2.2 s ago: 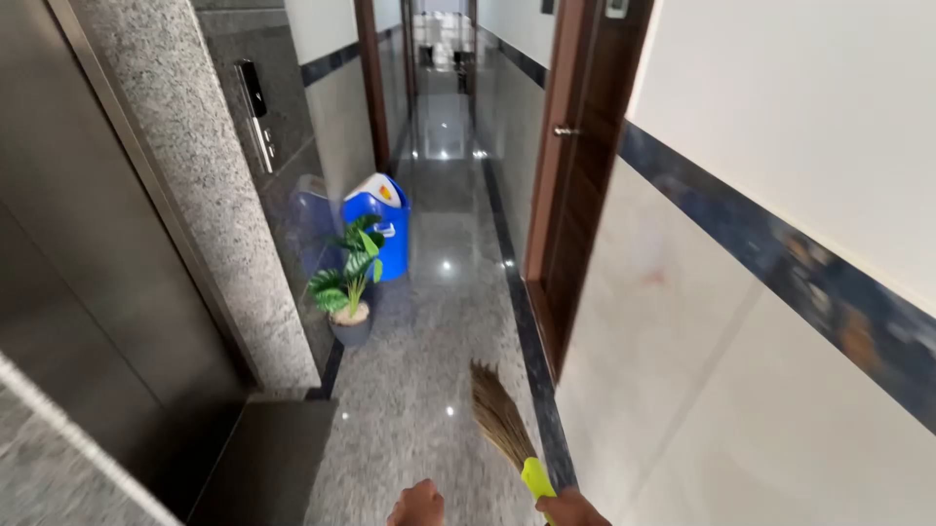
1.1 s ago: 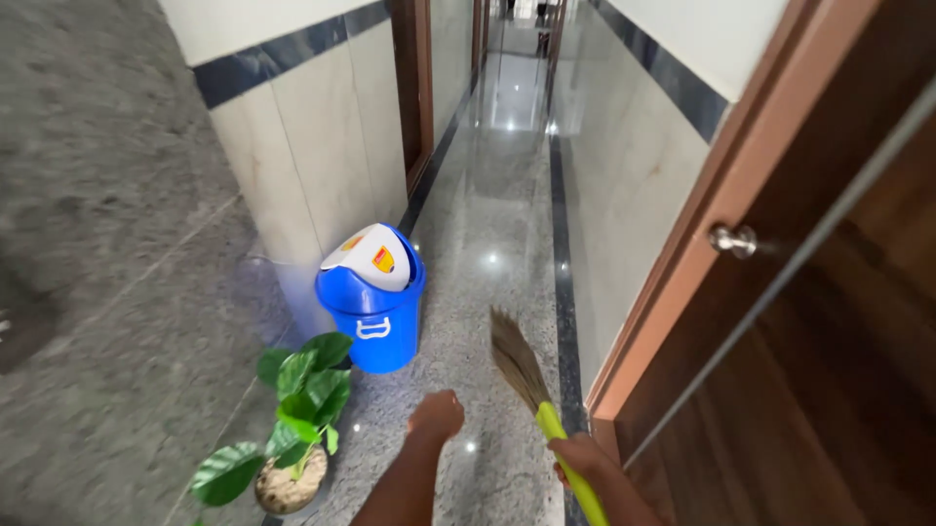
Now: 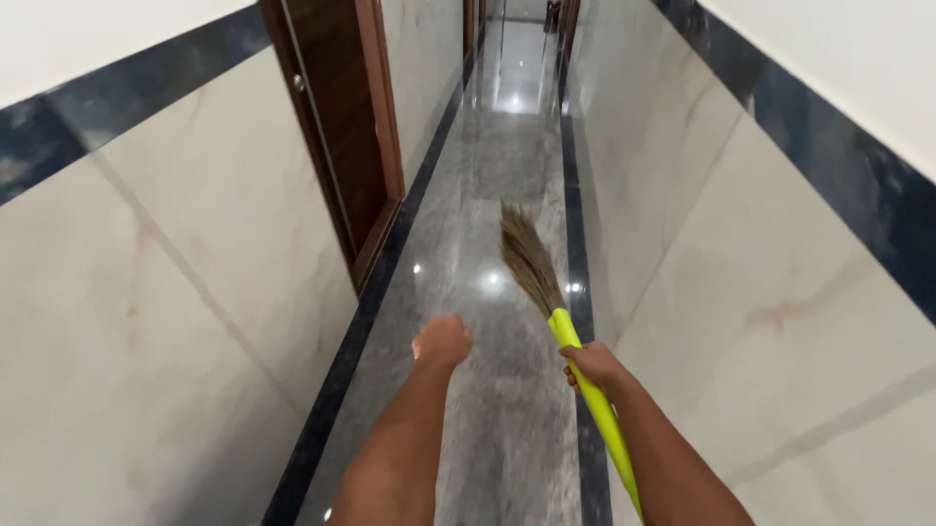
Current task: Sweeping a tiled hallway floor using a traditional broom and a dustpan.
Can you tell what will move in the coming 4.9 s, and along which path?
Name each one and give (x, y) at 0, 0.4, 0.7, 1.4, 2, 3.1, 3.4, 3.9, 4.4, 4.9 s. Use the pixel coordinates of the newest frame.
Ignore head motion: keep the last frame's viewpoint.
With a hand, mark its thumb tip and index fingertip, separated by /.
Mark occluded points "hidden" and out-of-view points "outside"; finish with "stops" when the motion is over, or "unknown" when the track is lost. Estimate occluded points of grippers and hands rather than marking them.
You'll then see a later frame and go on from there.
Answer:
grass broom with neon green handle: (560, 321) (540, 190) (532, 146) (528, 88) (530, 70) outside outside outside outside outside
left hand: (465, 331)/(457, 330) (470, 205)/(465, 210) (478, 148)/(476, 152) (483, 84)/(482, 89) (496, 60)/(494, 64) outside outside outside outside outside
right hand: (560, 353)/(564, 368) (539, 214)/(541, 224) (533, 162)/(534, 172) (529, 100)/(531, 108) (530, 78)/(532, 86) (533, 4)/(534, 8) outside outside outside outside

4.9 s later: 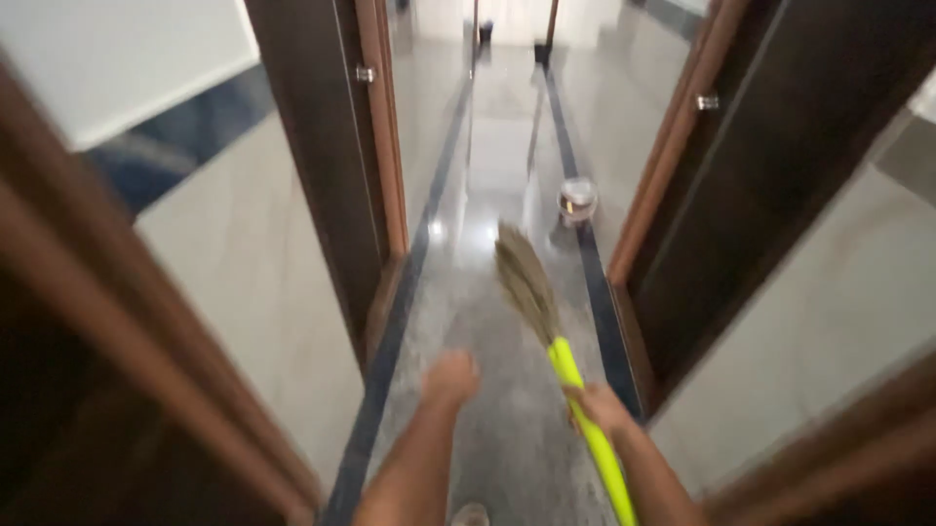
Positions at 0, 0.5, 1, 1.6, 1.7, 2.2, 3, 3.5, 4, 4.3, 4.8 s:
grass broom with neon green handle: (559, 351) (550, 217) (554, 158) (538, 100) (538, 92) (538, 65) (539, 53) (542, 43) (545, 26) (543, 25) (540, 19)
left hand: (476, 362)/(468, 365) (491, 219)/(485, 224) (498, 147)/(494, 152) (504, 93)/(502, 97) (505, 89)/(503, 94) (509, 59)/(506, 63) (516, 38)/(514, 41) (519, 37)/(517, 41) (527, 23)/(525, 27) stops
right hand: (564, 388)/(567, 404) (552, 239)/(554, 249) (557, 172)/(558, 181) (540, 109)/(540, 116) (539, 102)/(540, 108) (538, 72)/(539, 77) (538, 59)/(540, 64) (542, 47)/(543, 52) (544, 30)/(545, 34) (544, 28)/(545, 31) unknown

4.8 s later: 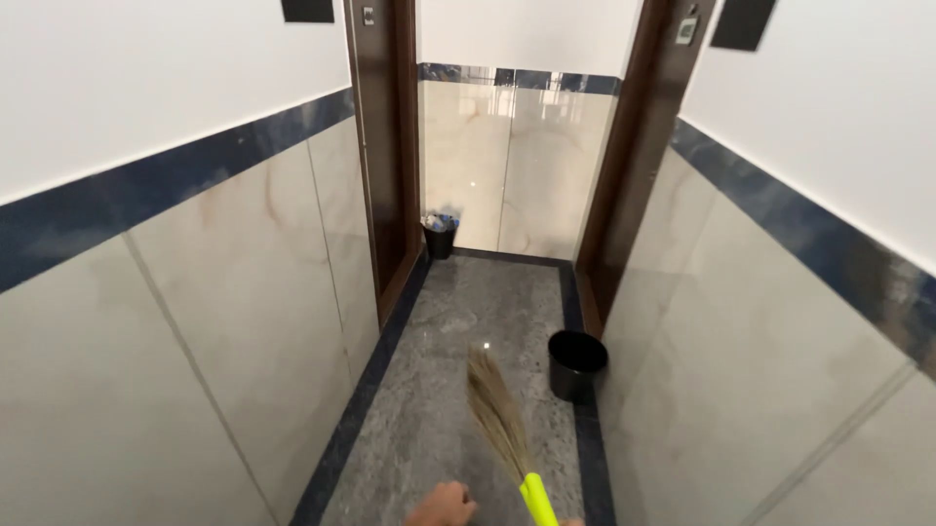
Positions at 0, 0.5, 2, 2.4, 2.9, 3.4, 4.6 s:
grass broom with neon green handle: (543, 477) (537, 332) (577, 208) (571, 252) (526, 210) (493, 216) (477, 233)
left hand: (470, 503)/(461, 508) (505, 342)/(497, 355) (531, 221)/(526, 226) (522, 214)/(520, 219) (499, 223)/(498, 230) (459, 219)/(459, 225) (473, 221)/(471, 228)

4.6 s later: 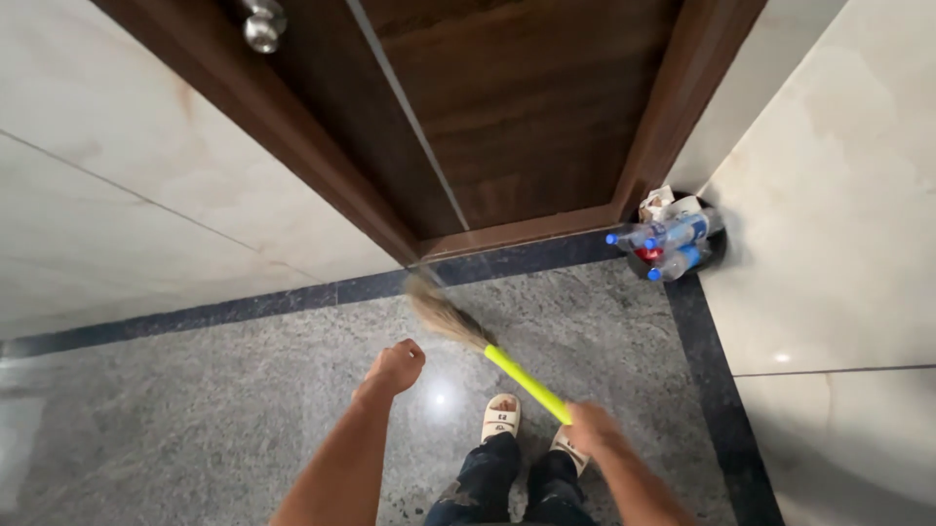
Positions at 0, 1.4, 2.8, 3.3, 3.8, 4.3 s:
grass broom with neon green handle: (493, 354) (417, 354) (558, 378) (358, 438) (397, 376) (298, 357)
left hand: (418, 352)/(417, 350) (337, 390)/(341, 390) (375, 400)/(379, 399) (354, 418)/(358, 416) (333, 412)/(339, 412) (258, 428)/(266, 428)
right hand: (562, 430)/(570, 416) (476, 456)/(488, 427) (566, 485)/(584, 484) (421, 504)/(431, 488) (438, 475)/(443, 445) (373, 396)/(380, 384)

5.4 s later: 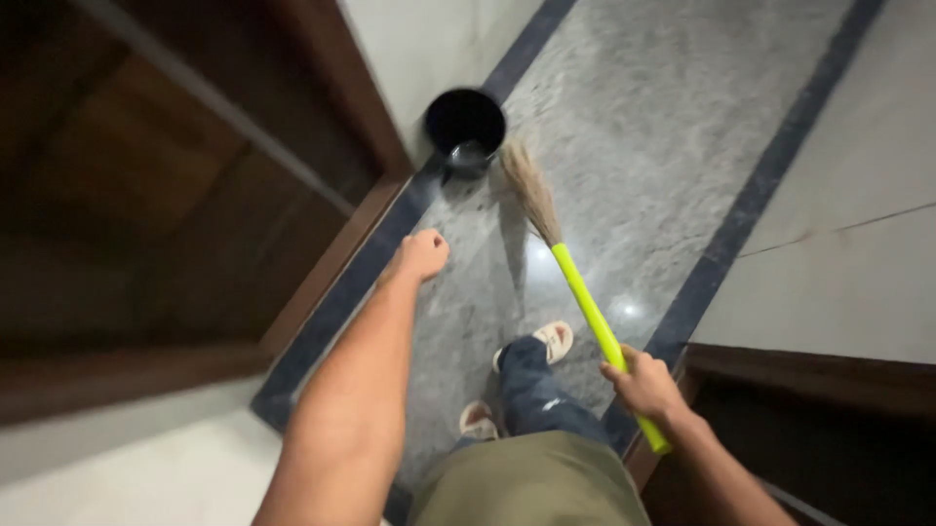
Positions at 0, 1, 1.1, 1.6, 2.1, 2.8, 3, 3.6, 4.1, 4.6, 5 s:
grass broom with neon green handle: (560, 251) (438, 372) (495, 343) (464, 309) (573, 243) (612, 321) (685, 259) (575, 311) (674, 173) (612, 128) (593, 74)
left hand: (442, 244)/(440, 244) (327, 419)/(328, 420) (350, 399)/(350, 398) (414, 300)/(413, 299) (428, 271)/(425, 273) (506, 200)/(499, 202) (490, 194)/(484, 195) (512, 168)/(509, 168) (543, 152)/(534, 153) (538, 102)/(531, 105) (556, 39)/(548, 45)
right hand: (600, 363)/(609, 353) (500, 415)/(517, 415) (541, 398)/(563, 402) (565, 384)/(566, 353) (614, 307)/(629, 309) (715, 378)/(710, 366) (726, 338)/(739, 340) (663, 417)/(668, 384) (696, 287)/(715, 279) (640, 187)/(643, 195) (658, 139)/(667, 128)

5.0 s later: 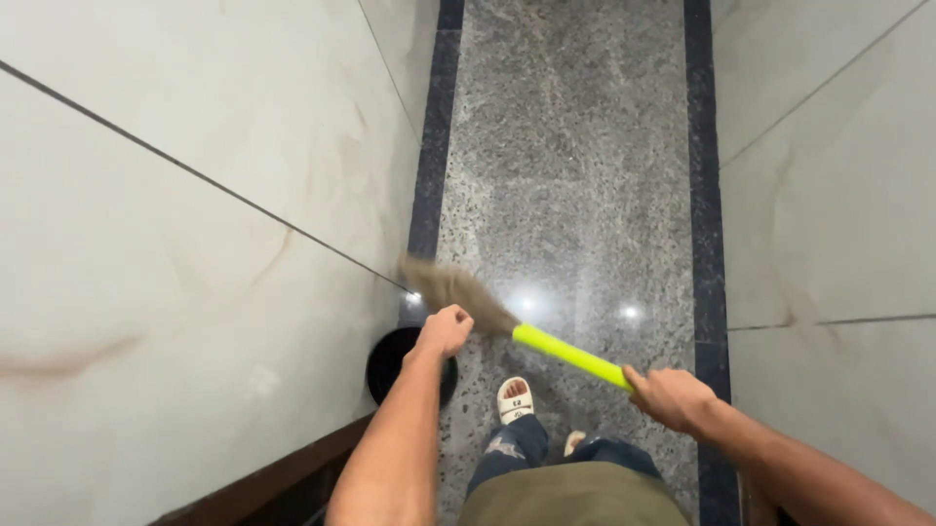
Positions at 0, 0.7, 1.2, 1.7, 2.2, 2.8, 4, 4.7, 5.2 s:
grass broom with neon green handle: (522, 335) (537, 173) (587, 267) (594, 165) (644, 200) (628, 184) (657, 176) (633, 222) (629, 78)
left hand: (469, 323)/(463, 321) (462, 271)/(455, 275) (504, 238)/(496, 242) (533, 212)/(525, 217) (522, 185)/(513, 190) (531, 162)/(522, 166) (583, 85)/(581, 93) (601, 101)/(593, 113) (572, 91)/(566, 101)
right hand: (627, 393)/(626, 364) (617, 225)/(623, 213) (680, 258)/(677, 254) (701, 218)/(701, 205) (732, 220)/(733, 221) (748, 232)/(740, 211) (594, 212)/(588, 228) (543, 257)/(546, 271) (578, 116)/(571, 128)

